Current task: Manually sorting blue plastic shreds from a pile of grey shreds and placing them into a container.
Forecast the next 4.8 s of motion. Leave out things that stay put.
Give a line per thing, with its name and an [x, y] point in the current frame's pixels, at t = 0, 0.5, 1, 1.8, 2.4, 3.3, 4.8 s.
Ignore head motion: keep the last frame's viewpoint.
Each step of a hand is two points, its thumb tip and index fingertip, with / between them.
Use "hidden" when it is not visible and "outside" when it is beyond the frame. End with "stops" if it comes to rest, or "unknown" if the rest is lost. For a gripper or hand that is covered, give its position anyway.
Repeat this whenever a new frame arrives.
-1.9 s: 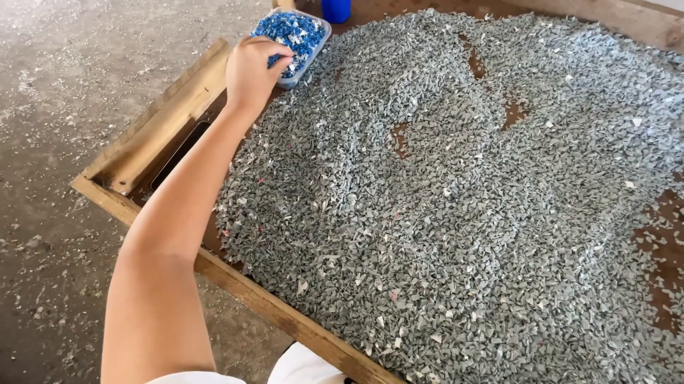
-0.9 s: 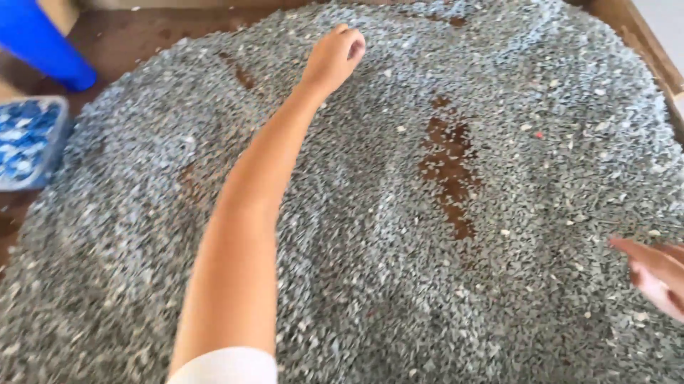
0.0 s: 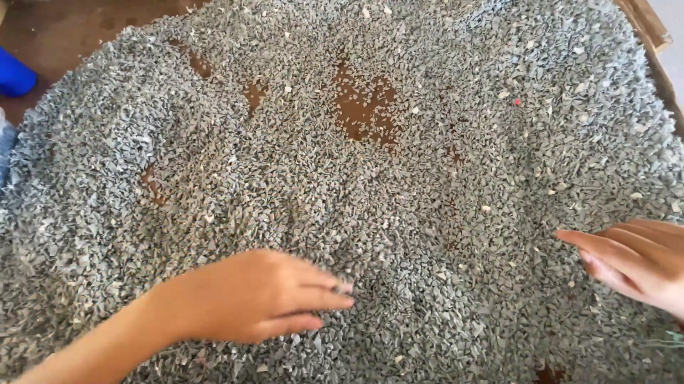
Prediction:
small blue plastic shred: hidden hidden hidden hidden hidden [388, 57] outside
left hand: [323, 325]/[351, 306] [247, 326]/[239, 318] [189, 273]/[179, 273] [223, 266]/[233, 253] [222, 268]/[230, 256] [215, 272]/[225, 253] outside
right hand: [581, 253]/[563, 232] [419, 134]/[404, 126] [266, 78]/[256, 71] [402, 64]/[388, 63] [324, 222]/[292, 183] [389, 60]/[388, 58] outside

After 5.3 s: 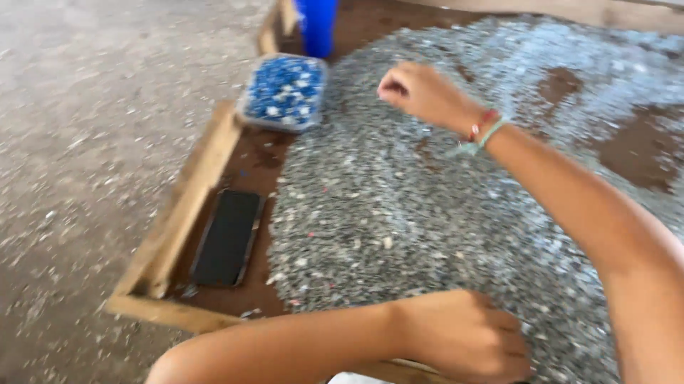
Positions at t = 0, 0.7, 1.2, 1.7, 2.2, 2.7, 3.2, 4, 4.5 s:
left hand: [520, 364]/[496, 360] [501, 54]/[507, 36] [543, 167]/[558, 163] [469, 55]/[471, 64] [446, 88]/[451, 78] [477, 113]/[477, 111] [474, 115]/[473, 115] [467, 116]/[467, 117] [478, 108]/[472, 110]
right hand: [382, 93]/[384, 95] [664, 282]/[656, 255] [631, 282]/[618, 263] [636, 296]/[617, 277] [635, 296]/[614, 278] [641, 310]/[627, 283] [650, 312]/[631, 286] [655, 308]/[634, 283] [659, 308]/[636, 285]

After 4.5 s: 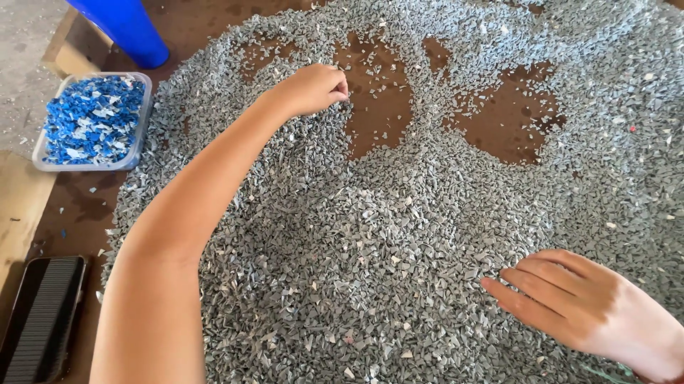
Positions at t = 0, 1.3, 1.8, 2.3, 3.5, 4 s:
small pale plastic shred: [347, 98] hidden hidden hidden [304, 239] [246, 183]
left hand: [344, 97]/[342, 99] [339, 88]/[335, 104] [333, 63]/[315, 79] [275, 203]/[270, 231] [296, 242]/[300, 245] [242, 190]/[251, 187]
right hand: [514, 302]/[488, 284] [521, 301]/[494, 288] [506, 302]/[501, 290] [490, 280]/[485, 286] [507, 283]/[480, 274] [507, 308]/[487, 284]

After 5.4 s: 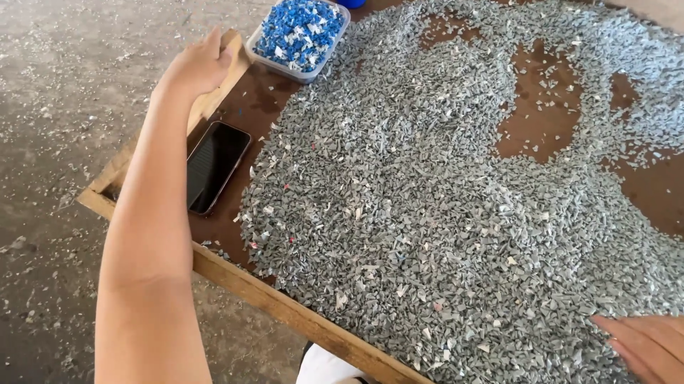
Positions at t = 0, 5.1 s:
left hand: [225, 51]/[221, 33] [231, 66]/[205, 46]
right hand: [611, 347]/[593, 319] [625, 176]/[630, 193]

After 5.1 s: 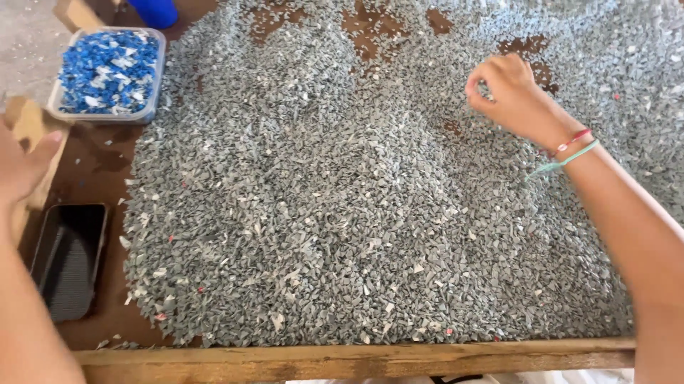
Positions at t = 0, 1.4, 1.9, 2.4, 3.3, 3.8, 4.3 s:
small blue plastic shred: [470, 94] [121, 70] hidden hidden hidden hidden hidden
left hand: [59, 133]/[12, 122] [66, 139]/[10, 123] [66, 143]/[12, 124] [60, 146]/outside [71, 141]/outside stops
right hand: [465, 90]/[475, 101] [125, 67]/[126, 71] [165, 99]/[158, 103] [340, 223]/[306, 202] [377, 145]/[369, 141] [373, 146]/[372, 143] [370, 146]/[374, 144]

